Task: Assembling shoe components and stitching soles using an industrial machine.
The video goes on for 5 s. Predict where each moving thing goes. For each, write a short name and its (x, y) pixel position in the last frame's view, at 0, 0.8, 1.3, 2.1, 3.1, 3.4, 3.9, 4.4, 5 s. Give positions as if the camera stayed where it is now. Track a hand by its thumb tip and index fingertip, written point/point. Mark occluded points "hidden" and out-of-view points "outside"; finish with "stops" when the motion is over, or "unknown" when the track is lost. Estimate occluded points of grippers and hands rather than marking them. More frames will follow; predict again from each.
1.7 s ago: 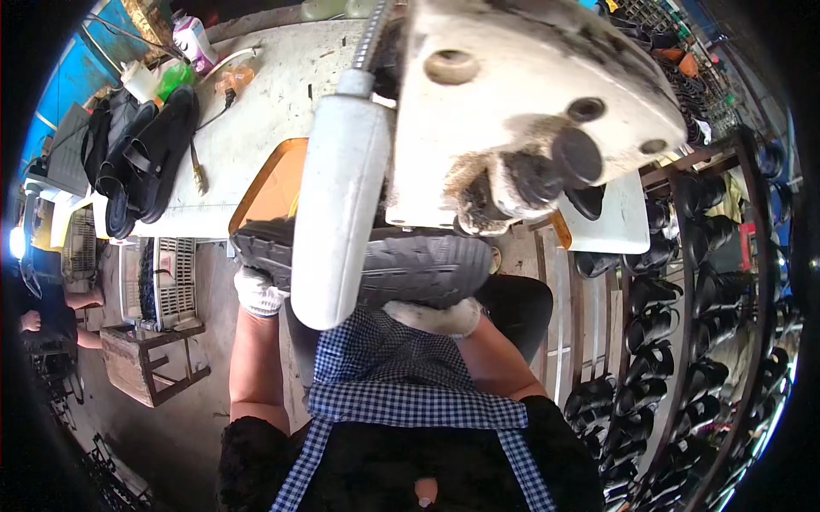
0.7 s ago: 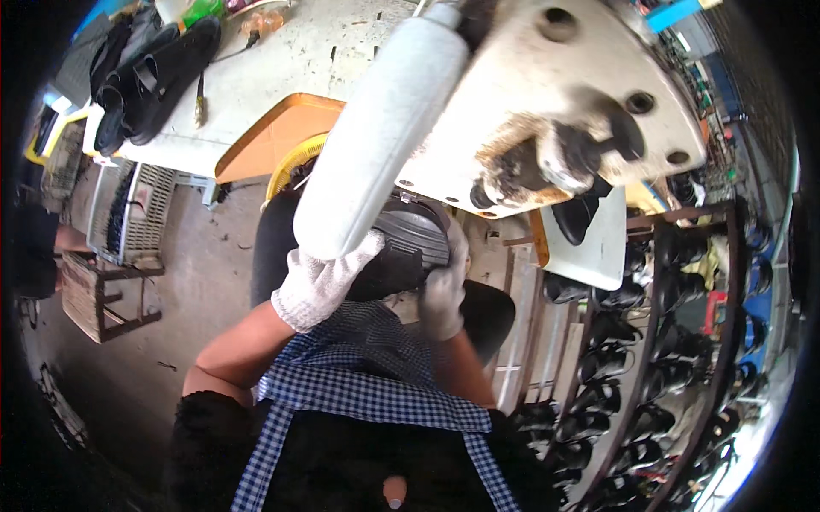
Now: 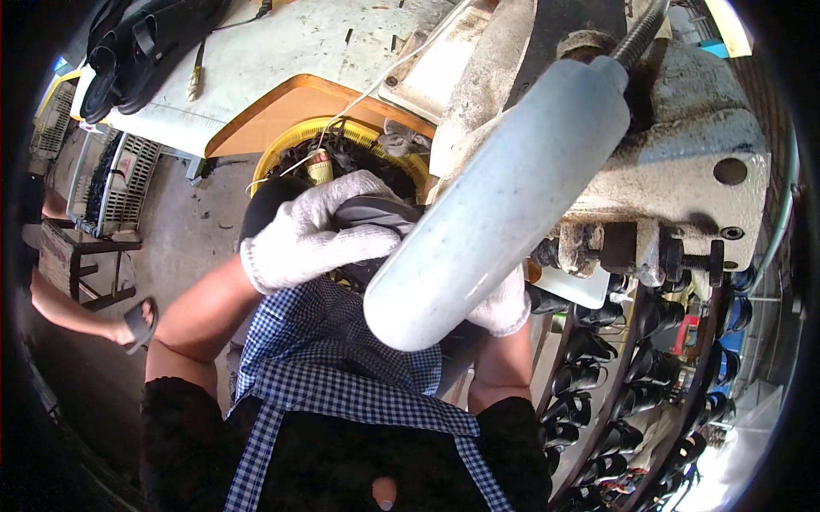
black cross-strap sandal: (374, 228) (443, 283) (361, 237) (424, 254) (593, 285) (607, 251) (594, 244) stops
left hand: (395, 252)/(404, 206) (314, 219)/(333, 204) (219, 174)/(255, 157) (413, 270)/(411, 213) (406, 274)/(407, 258) (410, 281)/(405, 270) (403, 288)/(409, 283) (385, 288)/(386, 283) (293, 202)/(294, 188)
right hand: (431, 275)/(443, 217) (489, 334)/(494, 270) (340, 287)/(345, 252) (498, 296)/(523, 249) (559, 343)/(555, 348) (585, 271)/(580, 286) (524, 189)/(537, 171) (515, 192)/(539, 174) (551, 257)/(568, 253)

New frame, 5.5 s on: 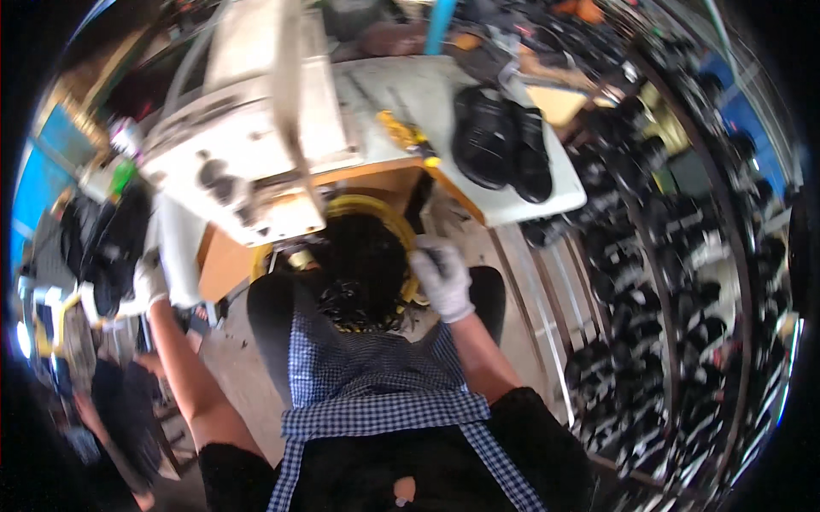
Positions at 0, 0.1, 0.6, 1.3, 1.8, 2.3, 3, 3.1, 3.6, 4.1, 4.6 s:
left hand: (160, 254)/(156, 249) (164, 263)/(161, 256) (405, 295)/(404, 275) (479, 201)/(493, 180) (481, 207)/(494, 182) (484, 207)/(495, 182) (482, 204)/(493, 180) stops
right hand: (420, 259)/(425, 245) (390, 272)/(392, 258) (412, 277)/(407, 261) (520, 223)/(524, 208) (519, 225)/(520, 222) (516, 221)/(517, 208) (510, 207)/(512, 193) (509, 204)/(510, 190) (516, 215)/(517, 206) (514, 212)/(515, 200) (509, 199)/(509, 188)

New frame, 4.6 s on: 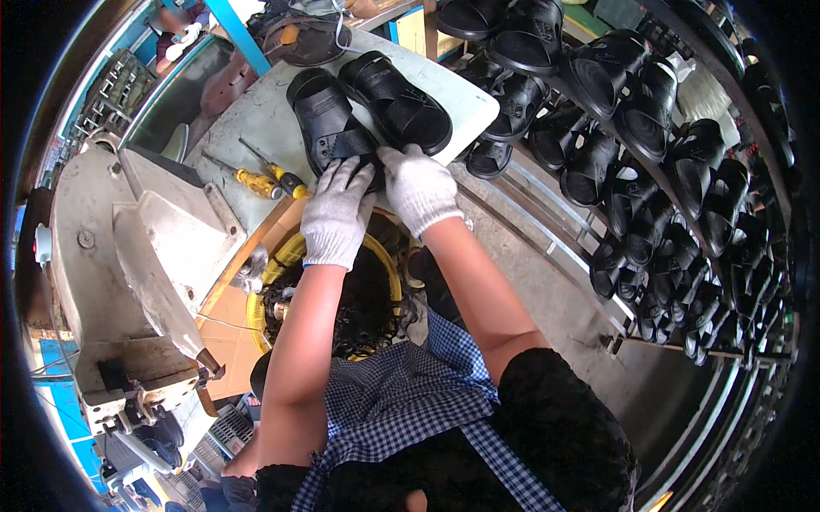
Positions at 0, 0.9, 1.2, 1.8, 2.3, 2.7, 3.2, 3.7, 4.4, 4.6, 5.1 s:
black cross-strap sandal: (396, 102) (396, 102) (396, 102) (396, 102) (396, 102) (396, 102) (396, 102) (396, 102) (396, 102) (374, 97) (397, 96)
black cross-strap sandal: (332, 127) (332, 127) (332, 127) (332, 127) (317, 243) (325, 356) (313, 347) (297, 338) (295, 339) (296, 259) (340, 140)
small marking pen: hidden (320, 217) (236, 198) (233, 185) hidden hidden hidden hidden hidden hidden hidden
left hand: (367, 195)/(366, 167) (322, 256)/(312, 234) (342, 328)/(339, 312) (345, 330)/(341, 312) (349, 310)/(338, 286) (301, 435)/(278, 375) (282, 409)/(267, 371) (264, 383)/(254, 357) (298, 413)/(280, 368) (339, 307)/(318, 290) (347, 205)/(350, 177)
right hand: (395, 169)/(389, 157) (332, 233)/(330, 210) (247, 223)/(243, 210) (366, 163)/(387, 146) (380, 329)/(380, 279) (398, 315)/(383, 284) (383, 279)/(367, 257) (368, 277)/(359, 240) (377, 252)/(377, 220) (391, 139)/(391, 112) (377, 169)/(376, 128)

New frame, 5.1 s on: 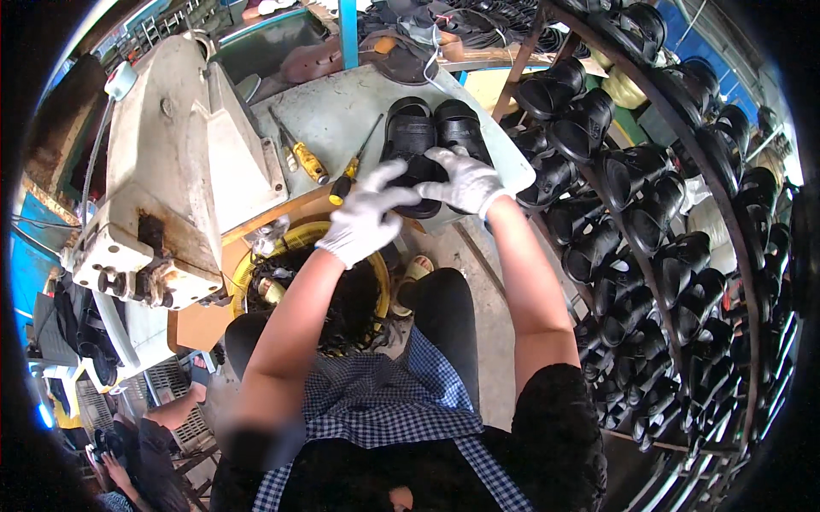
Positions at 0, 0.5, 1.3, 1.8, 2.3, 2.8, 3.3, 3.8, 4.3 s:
black cross-strap sandal: (461, 138) (489, 203) (551, 277) (552, 273) (552, 273) hidden hidden hidden hidden
black cross-strap sandal: (410, 154) (445, 224) (531, 253) (529, 252) (529, 252) hidden hidden hidden hidden
black sandal with treaded sole: hidden hidden hidden hidden hidden hidden (103, 309) (185, 383) (269, 353)
yellow and black screwdriver: (350, 172) (358, 168) (291, 155) (297, 164) (297, 164) hidden hidden hidden hidden
left hand: (391, 209)/(405, 187) (351, 190)/(348, 195) (284, 152)/(289, 156) (281, 211)/(288, 198) (138, 365)/(111, 363) (127, 370)/(108, 358) (119, 342)/(106, 331) (150, 423)/(133, 403) (242, 368)/(266, 327)
right hand: (425, 190)/(434, 157) (480, 259)/(484, 241) (538, 265)/(554, 256) (484, 301)/(499, 291) (405, 306)/(407, 294) (365, 332)/(363, 323) (359, 329)/(355, 325) (299, 367)/(287, 325) (418, 344)/(399, 314)

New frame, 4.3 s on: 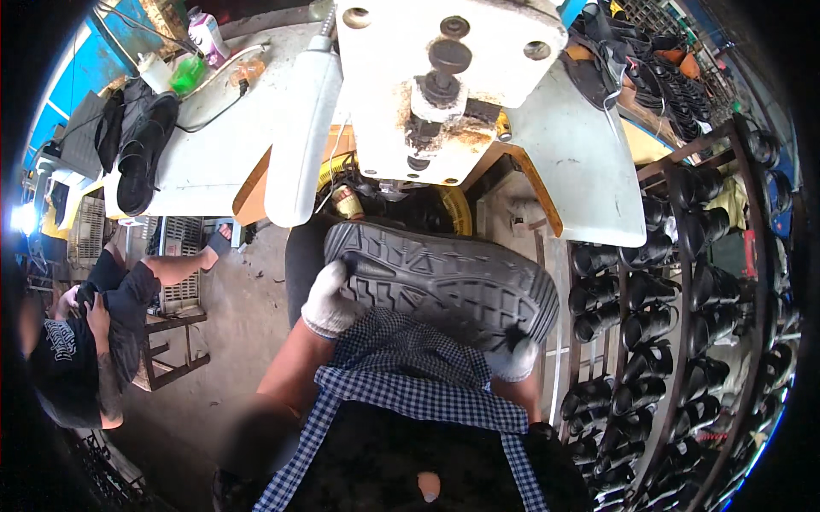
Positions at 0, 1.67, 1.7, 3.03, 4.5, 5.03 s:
black sandal with treaded sole: (438, 282) (361, 244) (360, 244) (413, 259) (425, 243) (363, 236)
left hand: (337, 272)/(375, 240) (257, 267)/(276, 226) (250, 263)/(275, 225) (369, 235)/(382, 208) (304, 202)/(322, 186) (238, 209)/(247, 189)
right hand: (514, 331)/(504, 294) (393, 276)/(396, 238) (392, 273)/(395, 232) (422, 256)/(438, 211) (463, 293)/(457, 227) (356, 270)/(355, 229)

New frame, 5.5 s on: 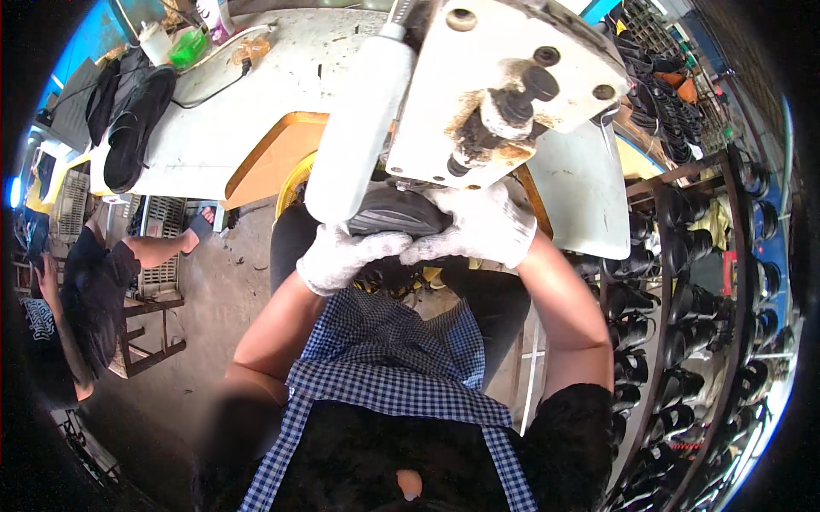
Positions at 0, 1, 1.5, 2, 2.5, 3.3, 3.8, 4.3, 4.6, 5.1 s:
black sandal with treaded sole: (395, 214) (600, 214) (579, 165) stops
black sandal with treaded sole: (137, 128) (137, 128) (125, 122) (315, 306) (446, 272) (479, 262) (408, 241) (339, 230) (354, 241) (389, 243)
left hand: (405, 244)/(395, 187) (162, 193)/(146, 167) (107, 173)/(96, 155) (186, 280)/(203, 245) (340, 255)/(361, 242) (388, 293)/(422, 241) (306, 237)/(323, 196) (258, 245)/(258, 198) (219, 259)/(254, 210) (365, 217)/(379, 206)
right hand: (412, 259)/(409, 192) (625, 265)/(633, 260) (539, 223)/(562, 212) (373, 316)/(371, 270) (489, 326)/(498, 261) (543, 313)/(549, 262) (452, 297)/(479, 231) (358, 275)/(355, 229) (373, 284)/(362, 219) (404, 278)/(384, 207)

